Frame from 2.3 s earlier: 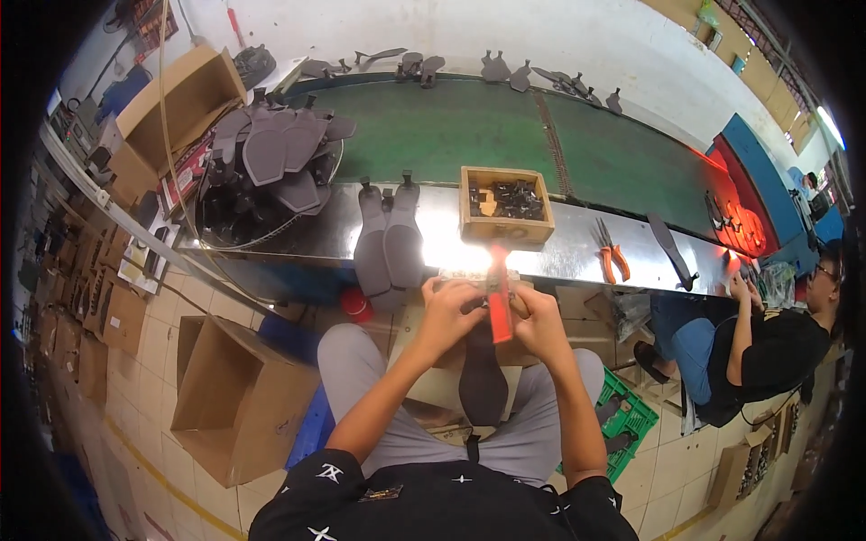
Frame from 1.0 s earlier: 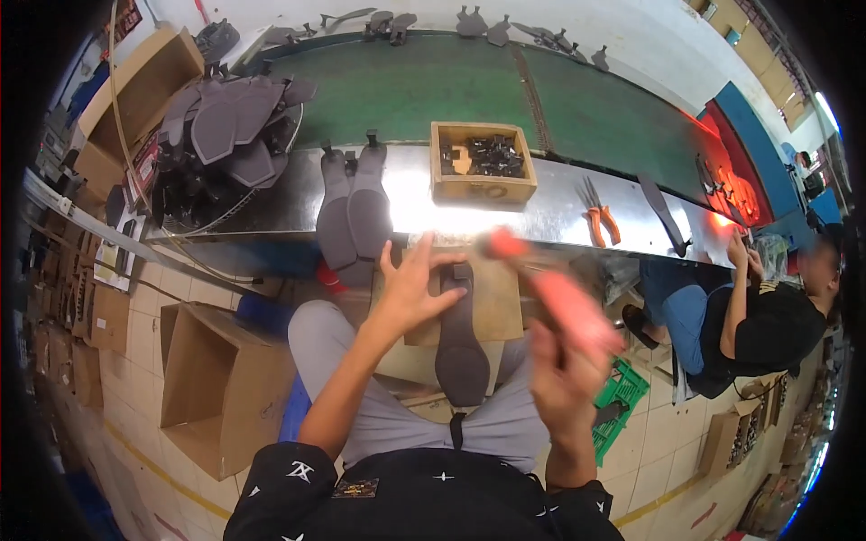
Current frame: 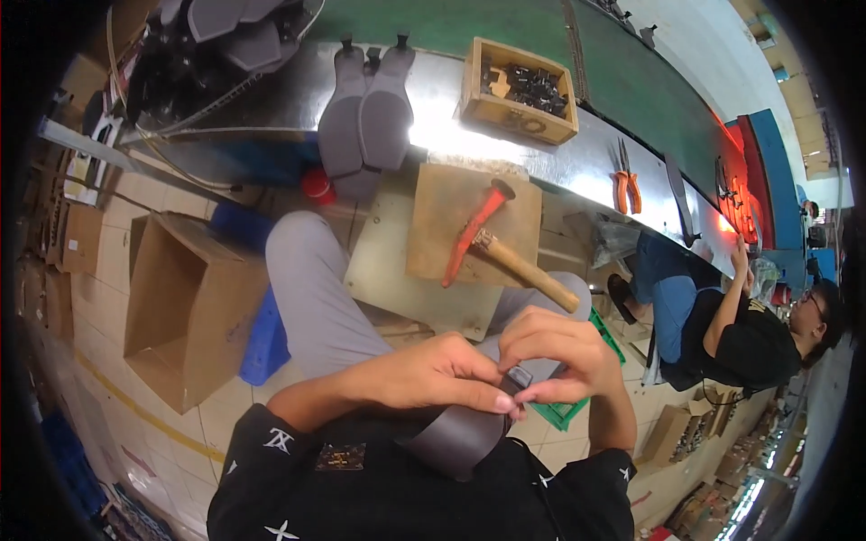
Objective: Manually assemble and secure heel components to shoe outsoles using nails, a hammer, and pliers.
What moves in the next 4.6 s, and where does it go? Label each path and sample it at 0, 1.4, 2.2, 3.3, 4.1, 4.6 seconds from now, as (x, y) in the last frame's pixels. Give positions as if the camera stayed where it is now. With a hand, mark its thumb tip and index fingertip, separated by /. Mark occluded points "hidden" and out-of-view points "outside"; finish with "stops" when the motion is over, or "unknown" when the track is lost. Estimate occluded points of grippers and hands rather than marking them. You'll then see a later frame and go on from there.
orange-handled pliers: (625, 180) (549, 344) (557, 348) (556, 408) (612, 179) (625, 161)
dark gray heeled outsole: (467, 430) (477, 413) (463, 428) (458, 490) (483, 464) (502, 453)
small black heel tip: (518, 377) (492, 330) (495, 332) (486, 375) (490, 352) (528, 389)
left hand: (505, 408)/(517, 413) (501, 354)/(501, 367) (496, 363)/(500, 373) (487, 423)/(484, 415) (506, 398)/(515, 405) (536, 417)/(535, 439)
right hand: (515, 400)/(504, 362) (573, 377)/(552, 356) (593, 386)/(572, 361) (562, 434)/(566, 418) (609, 182)/(616, 187) (562, 420)/(497, 385)

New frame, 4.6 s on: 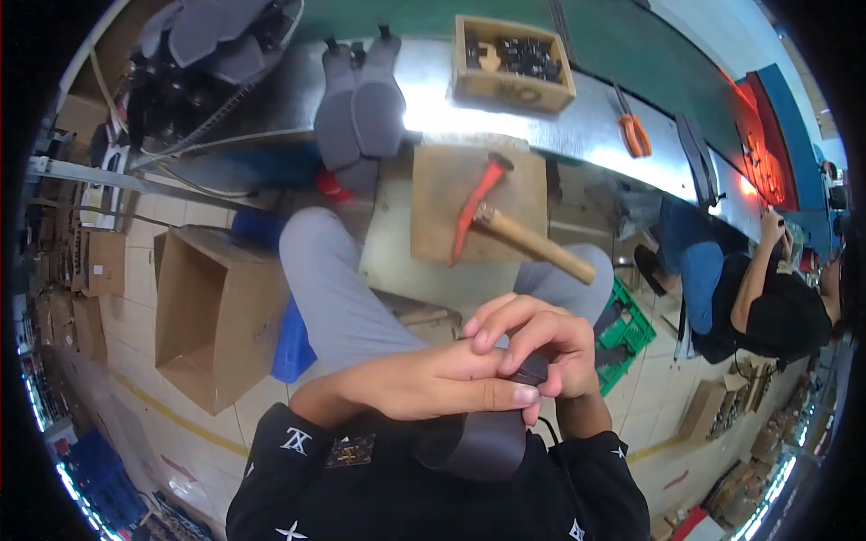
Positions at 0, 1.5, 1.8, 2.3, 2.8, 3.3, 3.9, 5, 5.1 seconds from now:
red-headed hammer with wooden handle: (502, 226) (502, 226) (502, 226) (502, 226) (502, 226) (505, 235) (632, 345) (626, 148) (592, 123)
dark gray heeled outsole: (490, 436) (491, 448) (525, 369) (358, 114) (374, 99) stops
dark gray heeled outsole: (693, 162) (693, 162) (693, 162) (697, 158) (676, 122) (422, 284) (468, 221) (476, 231) (478, 228)
small black heel tip: (532, 368) (524, 387) hidden hidden hidden hidden hidden hidden hidden
small black heel tip: hidden hidden hidden hidden hidden hidden hidden (549, 166) (537, 150)
left hand: (535, 397)/(540, 421) (513, 410)/(522, 415) (510, 369)/(517, 318) (348, 85)/(332, 66) (512, 137)/(503, 58) (454, 214)/(362, 92) (468, 55)/(467, 50) (494, 146)/(481, 119) (498, 155)/(488, 134)
right hand: (562, 400)/(494, 363) (516, 412)/(501, 361) (565, 331)/(567, 316) (710, 193)/(718, 199) (691, 118)/(680, 132) (526, 278)/(545, 250) (606, 333)/(595, 328) (554, 186)/(556, 168) (543, 162)/(545, 150)

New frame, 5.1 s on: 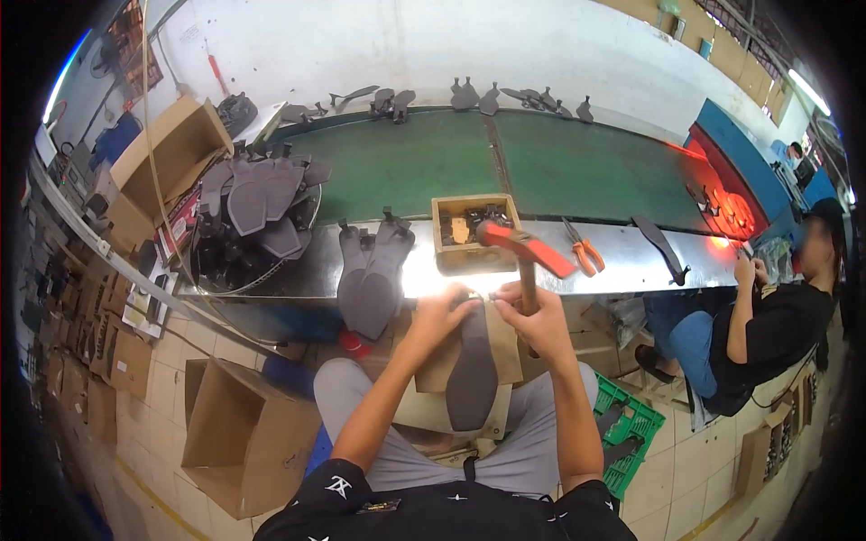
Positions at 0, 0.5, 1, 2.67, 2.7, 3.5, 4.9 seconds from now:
red-headed hammer with wooden handle: (526, 266) (473, 306) (521, 302) (473, 357) stops
dark gray heeled outsole: (472, 365) (475, 381) (474, 379) (461, 508) (457, 511) (428, 492) (400, 269)
dark gray heeled outsole: (659, 246) (659, 246) (659, 246) (659, 246) (659, 246) (659, 246) (455, 258)
small black heel tip: (494, 298) (486, 305) (480, 312) (500, 457) (498, 463) (484, 454) hidden
left hand: (474, 306)/(466, 290) (477, 323)/(470, 304) (474, 320)/(477, 306) (481, 475)/(481, 486) (481, 483)/(478, 493) (473, 480)/(483, 488) (493, 267)/(486, 232)
right hand: (498, 305)/(501, 295) (484, 319)/(482, 306) (526, 345)/(529, 319) (495, 466)/(480, 440) (497, 474)/(481, 449) (498, 472)/(486, 450) (521, 258)/(489, 251)

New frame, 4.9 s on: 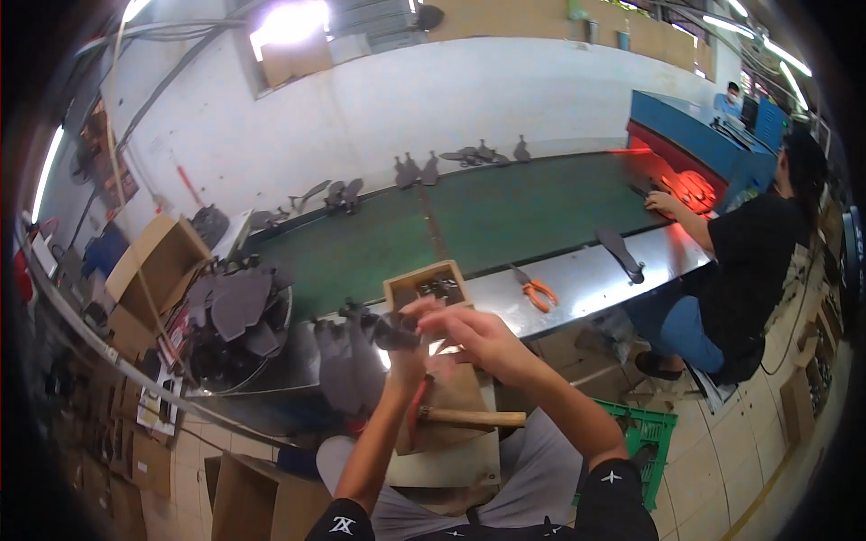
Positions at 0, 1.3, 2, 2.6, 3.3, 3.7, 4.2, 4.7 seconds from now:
red-headed hammer with wooden handle: (445, 417) (540, 425) (495, 357) (461, 338) (469, 330) (464, 331) (424, 372) (426, 377)
dark gray heeled outsole: (398, 331) (429, 429) (429, 429) (429, 429) (441, 422) (436, 430) (451, 438) (452, 440)
left hand: (439, 330)/(427, 302) (434, 291)/(432, 282) (440, 413)/(438, 392) (445, 410)/(437, 388) (443, 372)/(437, 359) (438, 392)/(422, 361) (440, 394)/(429, 377) (439, 390)/(431, 385)
right hand: (449, 319)/(424, 319) (520, 441)/(521, 426) (445, 404)/(447, 395) (437, 387)/(437, 386) (452, 369)/(455, 373) (449, 373)/(449, 374) (448, 382)/(438, 371) (449, 388)/(443, 376)

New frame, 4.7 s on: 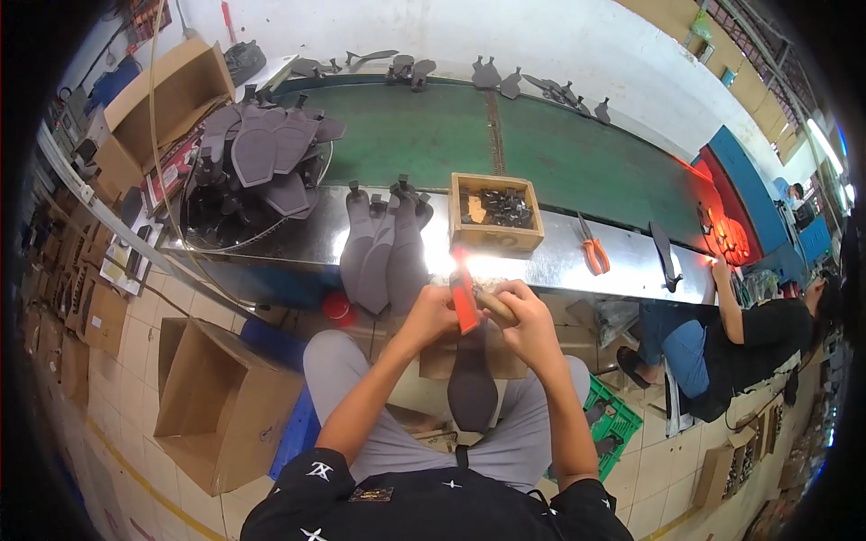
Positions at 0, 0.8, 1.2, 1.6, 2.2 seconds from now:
red-headed hammer with wooden handle: (476, 298) (515, 314) (502, 313) (498, 331) (549, 321)
small black heel tip: hidden hidden hidden (468, 307) (476, 350)
left hand: (480, 315)/(471, 306) (481, 311)/(482, 299) (478, 312)/(478, 287) (474, 335)/(459, 287) (476, 363)/(485, 349)
right hand: (493, 317)/(492, 302) (519, 361)/(527, 327) (515, 361)/(521, 327) (504, 375)/(514, 340) (539, 362)/(550, 332)

